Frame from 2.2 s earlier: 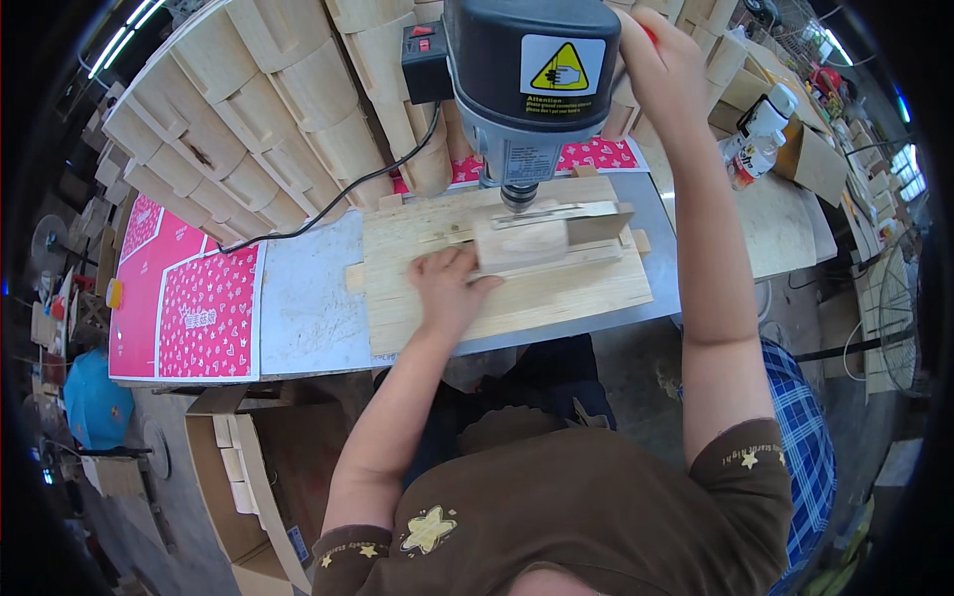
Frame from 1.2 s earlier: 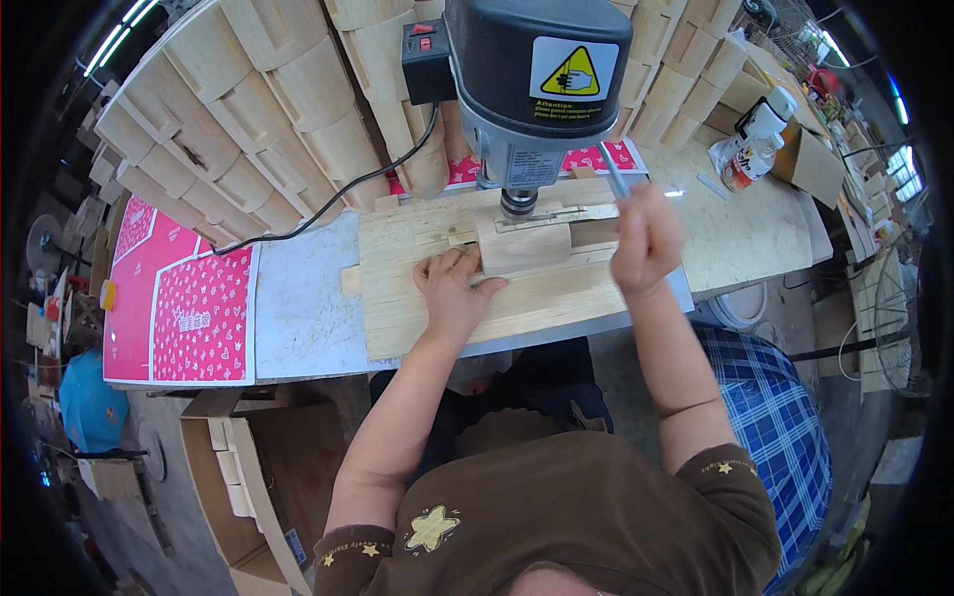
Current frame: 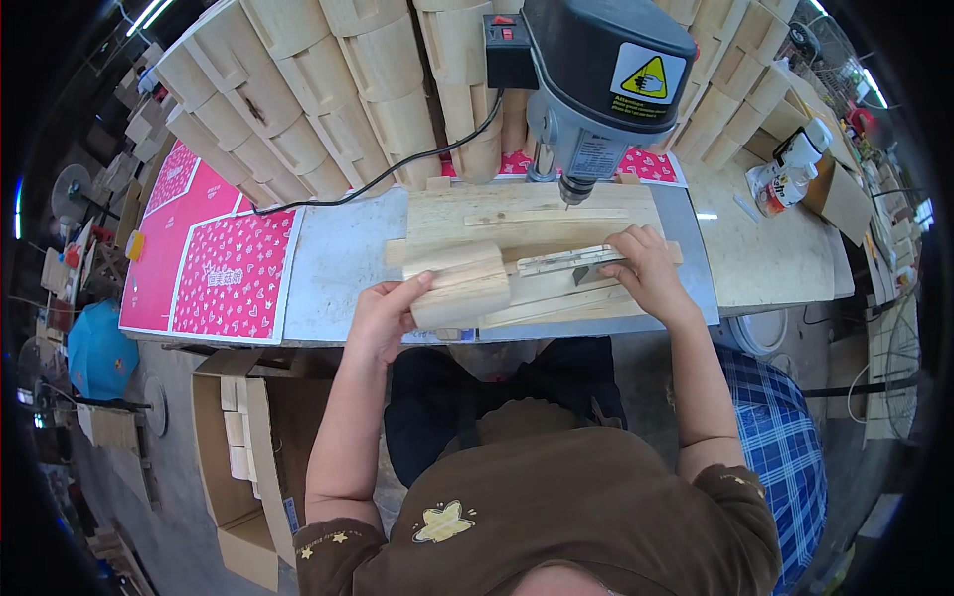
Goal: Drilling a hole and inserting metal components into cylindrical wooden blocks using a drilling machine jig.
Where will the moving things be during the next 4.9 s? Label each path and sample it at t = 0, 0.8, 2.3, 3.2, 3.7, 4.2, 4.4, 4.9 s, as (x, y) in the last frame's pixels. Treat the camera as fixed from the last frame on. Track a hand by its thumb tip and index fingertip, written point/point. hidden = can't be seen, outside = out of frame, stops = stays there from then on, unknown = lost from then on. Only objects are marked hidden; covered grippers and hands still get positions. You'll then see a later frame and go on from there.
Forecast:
cylindrical wooden block: (456, 285) (546, 275) (532, 240) (566, 240) (565, 240) (562, 239) (565, 238) (515, 256)
wooden drilling jig with metal guide: (569, 279) (604, 278) (593, 238) (625, 237) (618, 238) (621, 237) (623, 237) (592, 248)
drill press feed lever with red knob: hidden (684, 50) (666, 174) (703, 50) (651, 190) (705, 81) (690, 51) (689, 48)
left hand: (423, 271)/(425, 286) (495, 259)/(502, 274) (508, 281)/(494, 241) (537, 277)/(524, 239) (537, 276)/(522, 242) (538, 276)/(525, 245) (547, 273)/(532, 246) (490, 286)/(476, 267)
right hand: (608, 269)/(609, 246) (609, 277)/(614, 250) (677, 207)/(671, 194) (679, 31)/(676, 41) (643, 221)/(642, 203) (697, 58)/(686, 50) (668, 50)/(664, 52) (624, 240)/(624, 221)

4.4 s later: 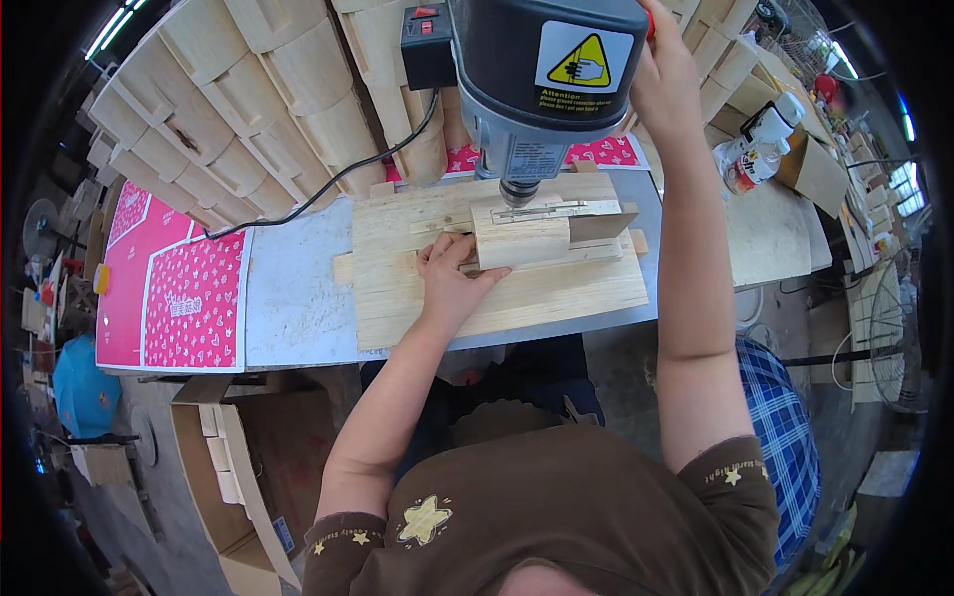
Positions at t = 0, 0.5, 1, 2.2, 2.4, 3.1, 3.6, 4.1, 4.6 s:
cylindrical wooden block: (520, 235) (467, 261) (421, 303) (487, 239) (488, 239) (488, 240) (524, 235) (521, 235) (515, 234)
wooden drilling jig with metal guide: (583, 229) (549, 245) (534, 278) (551, 233) (554, 232) (554, 233) (587, 229) (584, 227) (579, 228)
drill press feed lever with red knob: (648, 25) (647, 22) (647, 22) hidden hidden (610, 175) (616, 171) (623, 166) (650, 129)
left hand: (504, 274)/(487, 247) (444, 295)/(427, 276) (386, 293)/(384, 312) (464, 283)/(446, 248) (467, 282)/(447, 248) (466, 282)/(447, 248) (497, 276)/(476, 242) stops
right hand: (621, 25)/(618, 28) (584, 234)/(583, 214) (571, 260)/(572, 238) (596, 179)/(624, 129) (655, 6)/outside (594, 214)/(590, 199) outside/(624, 11) (626, 207)/(621, 196) (657, 106)/(653, 97)

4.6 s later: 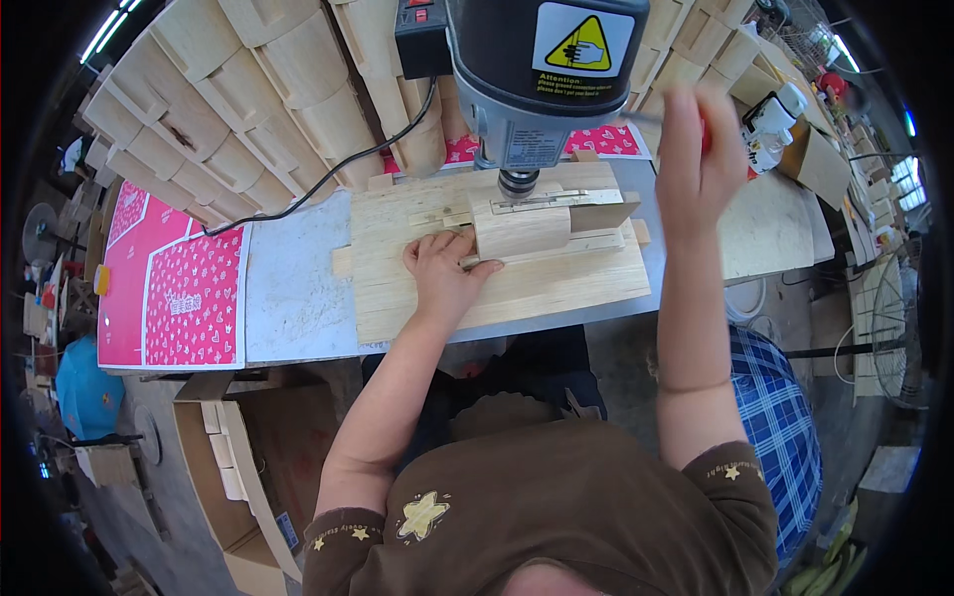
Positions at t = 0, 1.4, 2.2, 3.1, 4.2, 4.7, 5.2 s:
cylindrical wooden block: (520, 225) (338, 300) (229, 530) (256, 508) (232, 512) stops
cylindrical wooden block: hidden hidden hidden hidden (142, 150) (139, 145) (108, 237)
wooden drilling jig with metal guide: (584, 219) (520, 268) (595, 232) (630, 209) (569, 270) (568, 279) (560, 282)
drill press feed lever with red knob: (656, 121) hidden hidden hidden hidden hidden (652, 10)
left hand: (500, 268)/(477, 235) (303, 291)/(324, 294) (236, 533)/(251, 542) (274, 515)/(274, 516) (148, 203)/(121, 202) (165, 144)/(134, 153) (109, 257)/(115, 238)
right hand: (664, 96)/(660, 88) (572, 250)/(573, 224) (600, 226)/(609, 180) (632, 215)/(648, 176) (623, 283)/(627, 259) (622, 292)/(625, 269) (614, 284)/(615, 260)

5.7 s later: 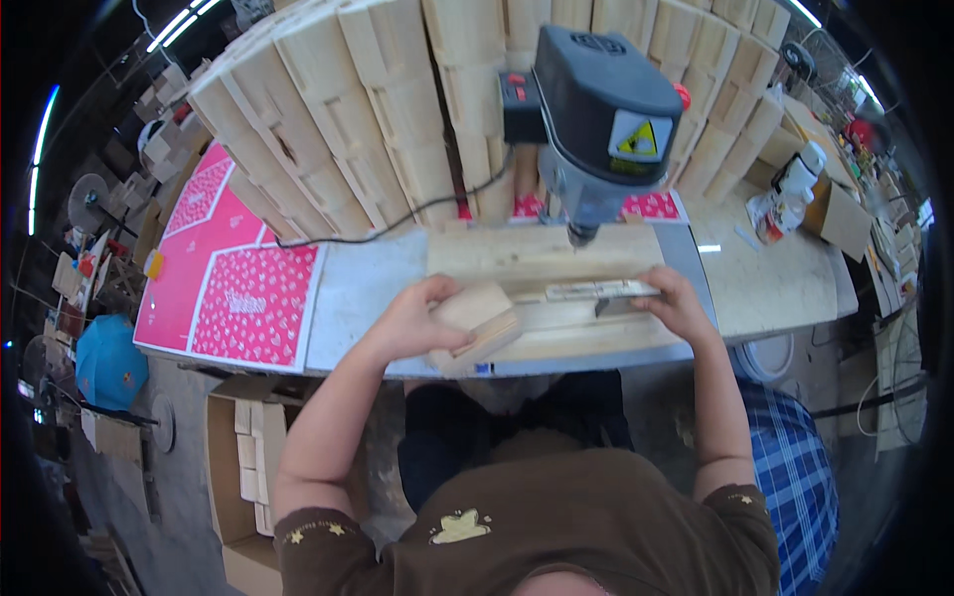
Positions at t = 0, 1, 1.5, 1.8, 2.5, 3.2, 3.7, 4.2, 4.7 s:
cylindrical wooden block: (474, 326) (547, 320) (571, 284) (548, 280) (547, 282) (546, 281) (567, 280) (574, 279) (575, 280)
wooden drilling jig with metal guide: (593, 308) (603, 318) (620, 286) (600, 280) (602, 281) (601, 279) (620, 277) (626, 278) (630, 279)
drill press feed lever with red knob: (681, 98) (681, 98) (681, 98) (681, 98) (683, 191) (676, 179) (659, 208) (664, 218) (678, 104)
left hand: (464, 333)/(458, 293) (496, 260)/(516, 275) (540, 323)/(525, 298) (526, 322)/(510, 287) (522, 320)/(512, 288) (524, 320)/(514, 285) (546, 315)/(534, 285) (547, 317)/(531, 287) (554, 309)/(542, 288)
right hand: (636, 307)/(635, 285) (631, 314)/(629, 292) (635, 288)/(634, 264) (615, 276)/(614, 251) (695, 173)/(689, 176) (680, 155)/(681, 158) (681, 218)/(678, 225) (663, 236)/(664, 227) (644, 225)/(644, 190)

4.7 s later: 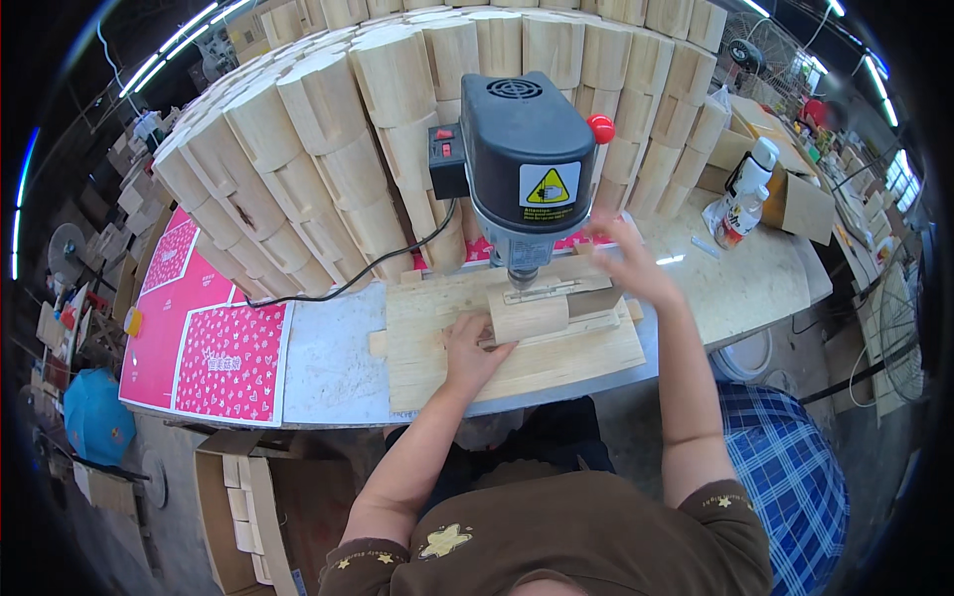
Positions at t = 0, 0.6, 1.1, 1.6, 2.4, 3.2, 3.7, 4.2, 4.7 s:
cylindrical wooden block: (528, 313) (429, 356) (495, 339) (516, 312) (497, 316) (532, 312) (531, 310) (528, 312) (512, 317)
wooden drilling jig with metal guide: (583, 304) (551, 327) (554, 331) (566, 305) (553, 307) (586, 303) (578, 301) (582, 303) (566, 310)
drill press feed lever with red knob: (599, 130) (599, 130) (599, 130) (599, 130) (597, 234) (612, 120) (592, 255) (602, 126) (606, 120)
left hand: (511, 343)/(497, 324) (413, 369)/(404, 372) (462, 320)/(466, 340) (495, 358)/(476, 323) (481, 355)/(466, 324) (512, 343)/(499, 318) (513, 347)/(495, 318) (515, 344)/(499, 323) (491, 347)/(479, 326)
right hand: (586, 251)/(584, 216) (588, 314)/(585, 295) (581, 324)/(578, 304) (573, 300)/(569, 277) (613, 241)/(613, 237) (592, 110)/(604, 117) (590, 292)/(586, 281) (586, 120)/(593, 124) (587, 308)/(582, 286)

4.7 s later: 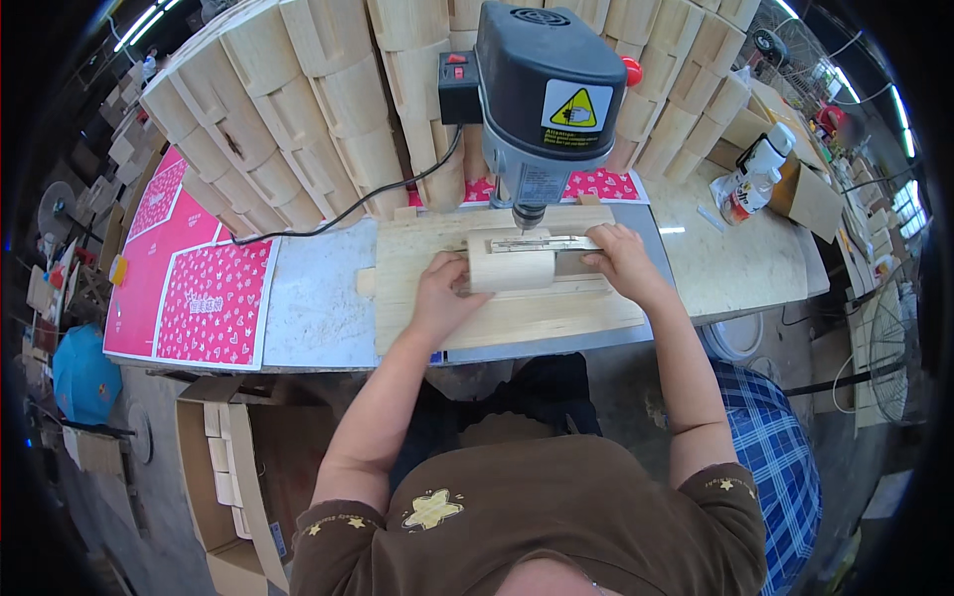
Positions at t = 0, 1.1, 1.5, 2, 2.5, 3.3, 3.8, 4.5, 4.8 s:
cylindrical wooden block: (511, 264) (479, 301) (511, 274) (499, 259) (497, 262) (534, 260) stops
wooden drilling jig with metal guide: (568, 262) (551, 299) (567, 275) (556, 258) (555, 258) (590, 258) stops
drill press feed lever with red knob: (629, 72) (629, 72) (629, 72) (629, 72) (633, 141) (637, 64) (611, 205) (630, 74) (636, 73)
left hand: (486, 294)/(476, 271) (445, 284)/(442, 306) (489, 283)/(487, 274) (472, 303)/(462, 268) (469, 304)/(462, 272) (498, 299)/(491, 267) (500, 298)/(492, 267) (508, 291)/(498, 267) (505, 289)/(495, 267)
right hand: (591, 263)/(587, 239) (590, 294)/(588, 274) (587, 273)/(585, 253) (574, 252)/(574, 223) (633, 110)/(641, 112) (616, 43)/(624, 59) (608, 237)/(605, 227) (610, 67)/(613, 75) (591, 259)/(588, 233)

